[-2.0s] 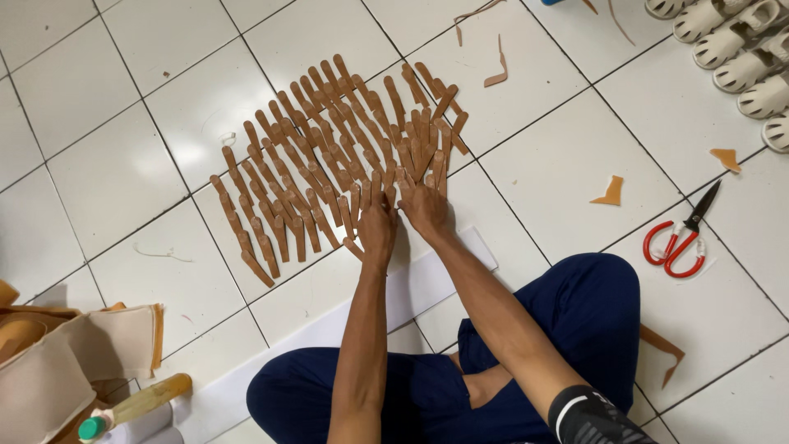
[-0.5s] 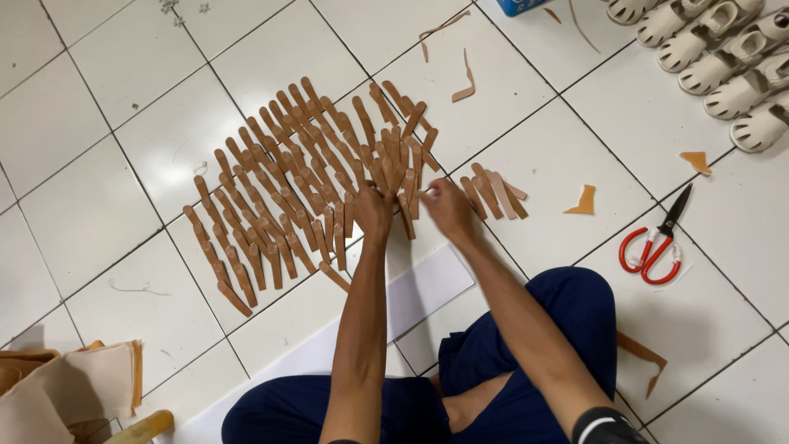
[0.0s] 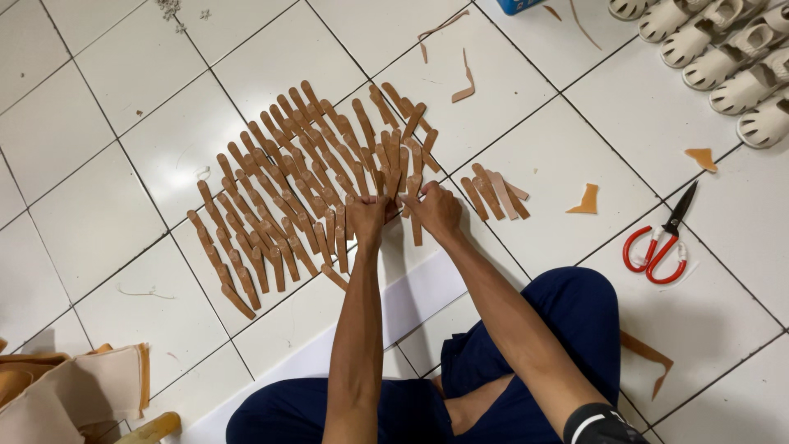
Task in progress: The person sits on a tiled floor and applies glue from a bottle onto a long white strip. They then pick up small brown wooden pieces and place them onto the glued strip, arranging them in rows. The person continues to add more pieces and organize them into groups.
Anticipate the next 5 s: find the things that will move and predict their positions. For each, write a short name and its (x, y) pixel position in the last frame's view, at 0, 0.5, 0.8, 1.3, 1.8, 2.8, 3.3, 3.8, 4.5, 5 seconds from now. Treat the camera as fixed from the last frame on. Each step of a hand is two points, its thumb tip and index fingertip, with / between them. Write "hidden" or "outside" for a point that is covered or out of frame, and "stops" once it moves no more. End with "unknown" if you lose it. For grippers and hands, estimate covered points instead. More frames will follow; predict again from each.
brown rounded strip piece: (335, 277) (335, 277) (335, 277) (335, 277) (335, 277) (335, 277) (335, 277) (330, 261) hidden hidden
left hand: (390, 188)/(392, 194) (374, 211)/(376, 208) (367, 212)/(374, 213) (414, 222)/(398, 206) (404, 211)/(388, 204) (391, 248)/(373, 239) (323, 258)/(312, 252) (346, 248)/(336, 248) (336, 245)/(329, 252) (335, 253)/(320, 248)
right hand: (403, 198)/(422, 193) (400, 192)/(416, 195) (413, 172)/(419, 177) (484, 184)/(503, 162) (410, 211)/(427, 197) (413, 253)/(424, 253) (369, 259)/(379, 244) (389, 264)/(395, 259) (345, 237)/(360, 194) (382, 246)/(383, 247)

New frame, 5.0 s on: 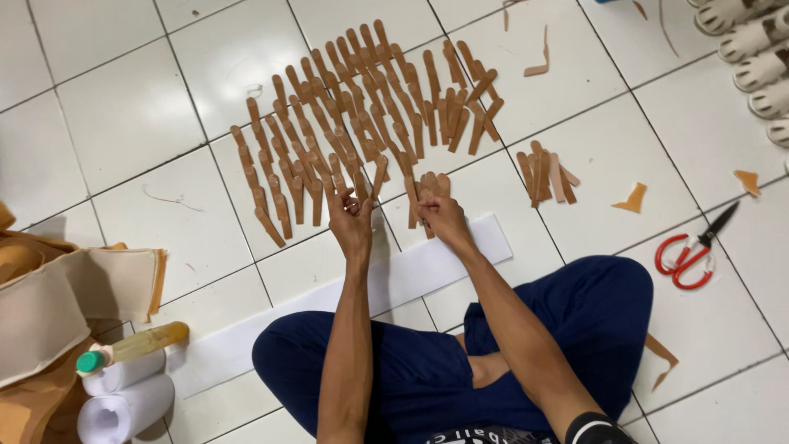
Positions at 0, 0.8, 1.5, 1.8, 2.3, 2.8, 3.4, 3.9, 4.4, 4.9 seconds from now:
left hand: (372, 204)/(356, 196) (412, 175)/(405, 177) (432, 194)/(412, 176) (435, 182)/(425, 179) (396, 204)/(396, 205) (399, 209)/(393, 211) (435, 206)/(439, 205) (496, 207)/(492, 199) (441, 204)/(447, 188) (451, 135)/(442, 133)
right hand: (419, 207)/(417, 209) (411, 166)/(420, 171) (428, 152)/(443, 143) (441, 191)/(442, 194) (432, 199)/(444, 193) (435, 202)/(452, 192) (456, 205)/(454, 210) (549, 191)/(561, 187) (528, 176)/(544, 163) (466, 135)/(487, 134)

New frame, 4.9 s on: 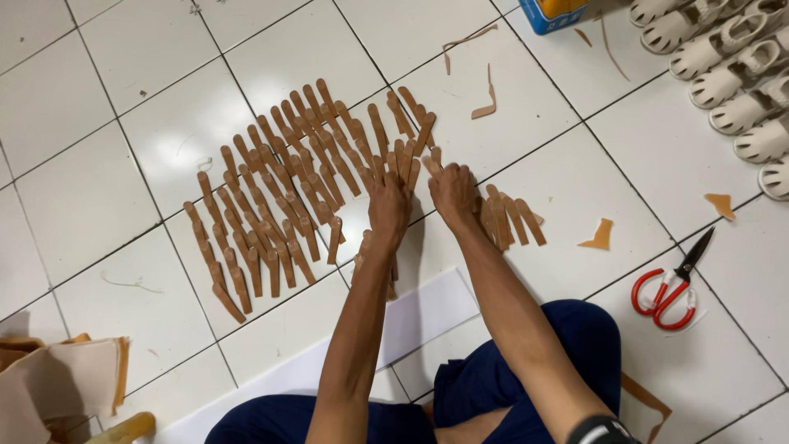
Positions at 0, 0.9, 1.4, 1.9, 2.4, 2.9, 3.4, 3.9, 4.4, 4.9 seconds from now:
left hand: (407, 180)/(398, 179) (430, 234)/(428, 238) (421, 260)/(414, 254) (425, 272)/(419, 264) (415, 280)/(424, 283) (417, 292)/(421, 280) (391, 271)/(397, 268) (384, 254)/(366, 247) (374, 260)/(363, 255) (405, 280)/(383, 251)
right hand: (426, 176)/(448, 172) (450, 237)/(448, 234) (433, 256)/(432, 249) (455, 240)/(459, 232) (422, 261)/(421, 263) (408, 284)/(416, 261) (391, 257)/(395, 251) (488, 220)/(497, 197) (417, 200)/(429, 202) (409, 209)/(421, 212)

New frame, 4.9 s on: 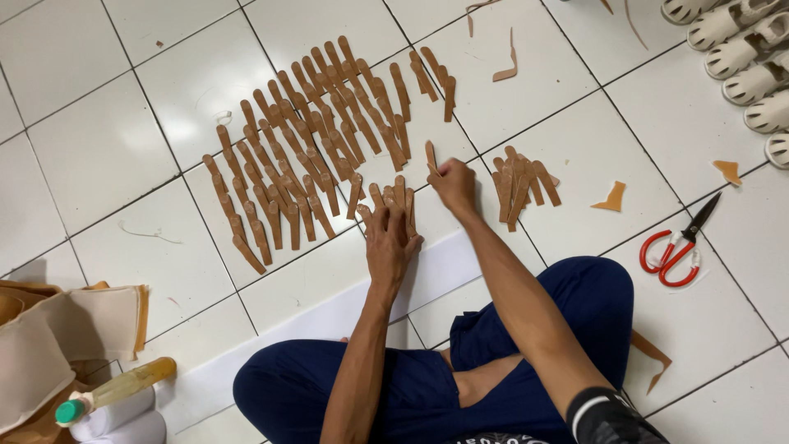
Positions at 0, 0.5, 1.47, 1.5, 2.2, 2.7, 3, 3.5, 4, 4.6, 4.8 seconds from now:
pale beige strip piece: hidden hidden hidden hidden (555, 207) (590, 182) (582, 177) stops
left hand: (420, 242)/(399, 212) (408, 150)/(380, 146) (455, 224)/(452, 215) (460, 229)/(459, 221) (392, 230)/(378, 222) (404, 189)/(390, 182) (323, 195)/(311, 191) (340, 209)/(322, 205) (339, 202)/(331, 197) (329, 224)/(329, 220) (350, 222)/(351, 217)
right hand: (425, 174)/(436, 177) (421, 156)/(429, 157) (459, 207)/(464, 200) (461, 209)/(467, 202) (487, 212)/(496, 181) (531, 177)/(536, 166) (422, 183)/(431, 180) (369, 201)/(379, 189) (338, 192)/(354, 193) (346, 205)/(358, 194) (366, 212)/(366, 201)

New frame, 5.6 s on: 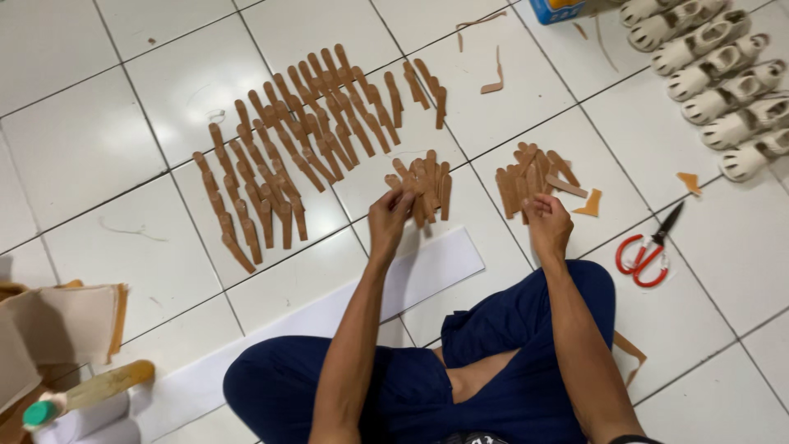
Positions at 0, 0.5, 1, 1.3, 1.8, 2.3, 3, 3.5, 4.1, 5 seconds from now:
left hand: (412, 193)/(408, 184) (265, 206)/(262, 202) (275, 208)/(260, 183) (288, 208)/(276, 196) (348, 218)/(342, 210) (362, 229)/(368, 226) (314, 228)/(305, 226) (337, 236)/(342, 236) (355, 228)/(349, 216) (397, 182)/(393, 172)
right hand: (526, 198)/(535, 194) (419, 226)/(423, 222) (284, 222)/(310, 203) (292, 212)/(310, 203) (367, 235)/(365, 228) (386, 228)/(384, 221) (502, 197)/(518, 186) (342, 230)/(341, 227) (384, 220)/(378, 221) (459, 193)/(461, 194)

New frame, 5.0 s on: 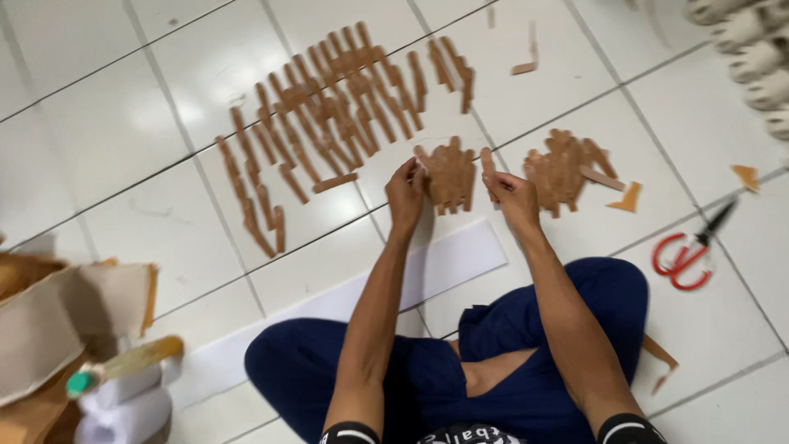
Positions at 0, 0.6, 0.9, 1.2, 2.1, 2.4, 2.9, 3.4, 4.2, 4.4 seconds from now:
brown rounded strip piece: (293, 183) (290, 167) (289, 160) (300, 185) (302, 192) stops
brown rounded strip piece: hidden hidden (308, 157) (317, 186) (318, 192) stops
bunch of brown strip pieces: hidden hidden hidden hidden (362, 167) (389, 192) (400, 214) (444, 208) (445, 214) (472, 188)
brown rounded strip piece: hidden hidden hidden hidden (319, 217) (354, 219) (384, 189) (364, 193) (398, 244) (403, 242)
left hand: (420, 167)/(416, 156) (314, 160)/(294, 167) (322, 177)/(321, 186) (331, 215)/(309, 188) (322, 210)/(318, 201) (353, 211)/(350, 202) (386, 186)/(384, 182) (369, 197)/(362, 190) (399, 217)/(405, 210) (391, 218)/(389, 204)
right hand: (484, 180)/(487, 180) (337, 187)/(334, 163) (350, 190)/(353, 185) (358, 194)/(362, 188) (348, 184)/(357, 163) (385, 209)/(387, 218) (397, 216)/(405, 232) (440, 225)/(435, 229) (440, 229)/(439, 229) (462, 200)/(461, 202)

